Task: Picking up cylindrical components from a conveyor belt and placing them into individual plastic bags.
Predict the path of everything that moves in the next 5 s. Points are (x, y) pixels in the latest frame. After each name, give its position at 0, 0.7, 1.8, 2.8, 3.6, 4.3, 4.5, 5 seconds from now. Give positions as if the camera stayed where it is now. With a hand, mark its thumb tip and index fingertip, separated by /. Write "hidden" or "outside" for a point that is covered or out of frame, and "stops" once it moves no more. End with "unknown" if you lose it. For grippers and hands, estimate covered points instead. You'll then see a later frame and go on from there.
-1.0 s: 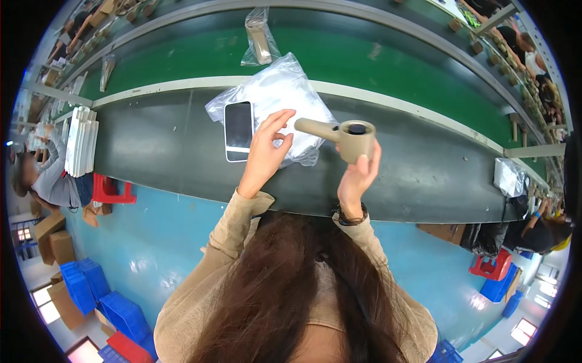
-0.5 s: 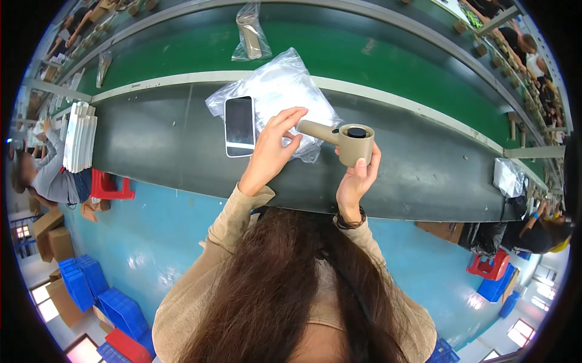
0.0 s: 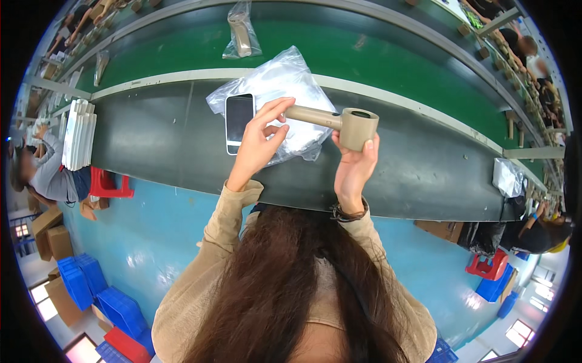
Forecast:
tan hair dryer housing: (344, 125) (301, 113) (381, 48) (370, 31) stops
clear plastic bag: hidden (286, 126) (373, 52) (365, 32) stops
tan hair dryer housing: (510, 123) (510, 123) (510, 123) (510, 123) (510, 123) (510, 123) (528, 110) (550, 170)
left hand: (288, 130)/(296, 101) (284, 111)/(302, 88) (314, 144)/(311, 133) (299, 124)/(298, 114) (282, 128)/(281, 114) (284, 133)/(286, 127) (281, 138)/(280, 133) (281, 127)/(280, 124)
right hand: (368, 140)/(360, 122) (293, 124)/(306, 95) (400, 20)/(399, 21) (416, 126)/(403, 126) (437, 127)/(434, 122) (479, 109)/(490, 117) (474, 104)/(484, 113) (520, 181)/(515, 175)

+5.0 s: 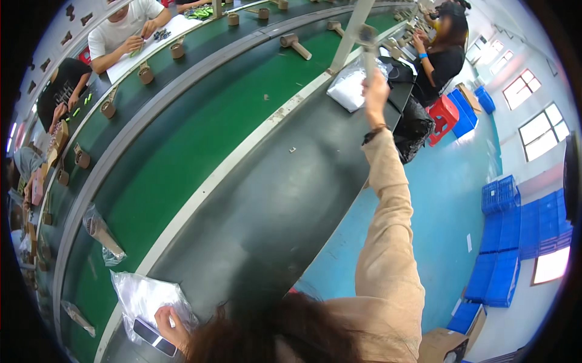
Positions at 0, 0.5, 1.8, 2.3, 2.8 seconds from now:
tan hair dryer housing: (367, 45) (392, 104) (387, 110) stops
tan hair dryer housing: (294, 44) (294, 44) (283, 56) (212, 77) outside
left hand: (172, 310)/(170, 309) (172, 310)/(171, 307) (181, 320)/(172, 313) (185, 312)/(176, 308) (183, 313)/(167, 304)
right hand: (375, 71)/(365, 72) (390, 107)/(379, 115) (269, 51)/(269, 47) (231, 64)/(238, 53) (193, 291)/(187, 262)

